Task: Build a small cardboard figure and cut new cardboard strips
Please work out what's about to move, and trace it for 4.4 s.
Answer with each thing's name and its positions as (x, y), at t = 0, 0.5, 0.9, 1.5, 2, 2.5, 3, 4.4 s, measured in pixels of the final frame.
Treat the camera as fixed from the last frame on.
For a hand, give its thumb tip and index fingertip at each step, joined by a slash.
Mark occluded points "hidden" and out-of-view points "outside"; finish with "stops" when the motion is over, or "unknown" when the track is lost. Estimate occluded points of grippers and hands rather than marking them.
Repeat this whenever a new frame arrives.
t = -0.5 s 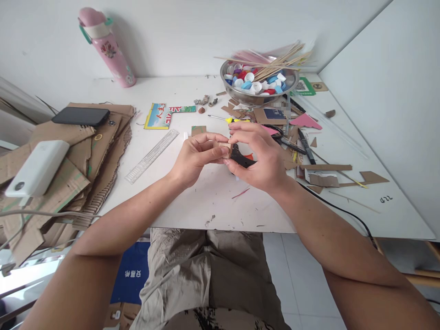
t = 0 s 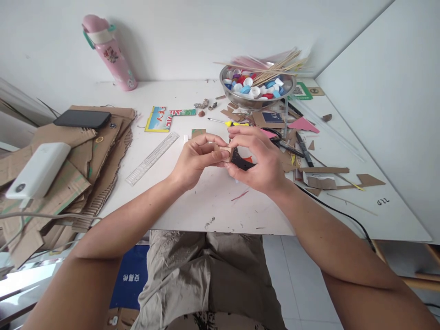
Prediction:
left hand: (236, 154)/(221, 149) (236, 154)/(218, 147) (235, 155)/(215, 146) (234, 156)/(216, 147) (237, 156)/(215, 148) (240, 158)/(215, 148) (239, 157)/(213, 146) (233, 141)/(222, 143)
right hand: (222, 160)/(222, 152) (223, 161)/(222, 149) (226, 159)/(221, 145) (223, 161)/(219, 146) (223, 160)/(221, 148) (219, 158)/(216, 150) (216, 154)/(214, 152) (229, 148)/(224, 139)

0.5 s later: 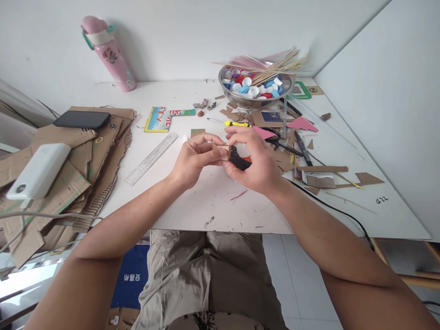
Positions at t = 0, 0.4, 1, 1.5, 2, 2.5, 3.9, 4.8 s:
left hand: (235, 153)/(217, 147) (234, 155)/(214, 146) (233, 155)/(215, 147) (236, 156)/(214, 147) (238, 157)/(214, 148) (238, 156)/(212, 146) (231, 140)/(221, 143) (227, 163)/(237, 142)
right hand: (222, 161)/(221, 149) (225, 159)/(220, 145) (222, 160)/(218, 146) (223, 160)/(220, 147) (218, 158)/(215, 150) (216, 153)/(214, 152) (228, 147)/(223, 139) (229, 150)/(221, 153)

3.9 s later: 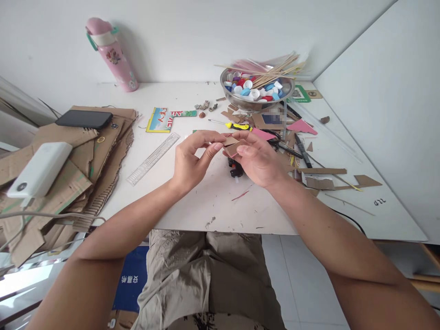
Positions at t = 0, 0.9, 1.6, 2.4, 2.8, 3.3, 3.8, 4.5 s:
left hand: (234, 141)/(223, 144) (229, 164)/(239, 143) (234, 148)/(223, 143) (230, 148)/(222, 139) (231, 158)/(224, 134) (228, 159)/(223, 142) (231, 162)/(229, 143) (231, 161)/(231, 142)
right hand: (230, 148)/(225, 140) (232, 151)/(223, 154) (232, 148)/(233, 140) (231, 141)/(228, 142) (233, 138)/(227, 146) (230, 144)/(223, 150) (224, 148)/(220, 156) (231, 139)/(241, 154)

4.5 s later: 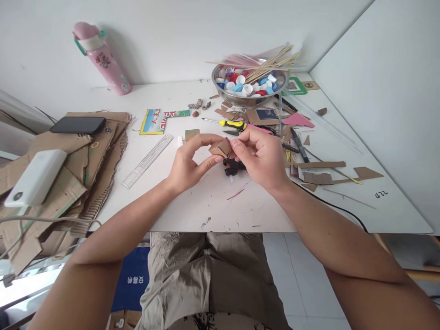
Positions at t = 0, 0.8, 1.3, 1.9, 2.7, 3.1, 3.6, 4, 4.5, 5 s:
black hot glue gun: (232, 166) (232, 166) (232, 166) (235, 160) (246, 139) (246, 139) (247, 139) (247, 139) (246, 141) (246, 143)
small folded cardboard box: (221, 148) (215, 145) (217, 147) (203, 135) (200, 133) (201, 134) (201, 133) (200, 133) (198, 131) (197, 129)
left hand: (222, 161)/(222, 140) (224, 156)/(218, 135) (228, 160)/(221, 140) (212, 142)/(204, 128) (209, 137)/(199, 126) (210, 140)/(200, 127) (210, 139)/(200, 126) (209, 139)/(199, 126) (208, 137)/(197, 124) (204, 137)/(193, 123)
right hand: (219, 138)/(233, 152) (216, 153)/(216, 139) (209, 155)/(216, 145) (238, 167)/(237, 161) (226, 151)/(233, 152) (225, 151)/(232, 151) (226, 151)/(232, 151) (226, 150)/(231, 152) (223, 152)/(234, 156) (223, 155)/(236, 160)

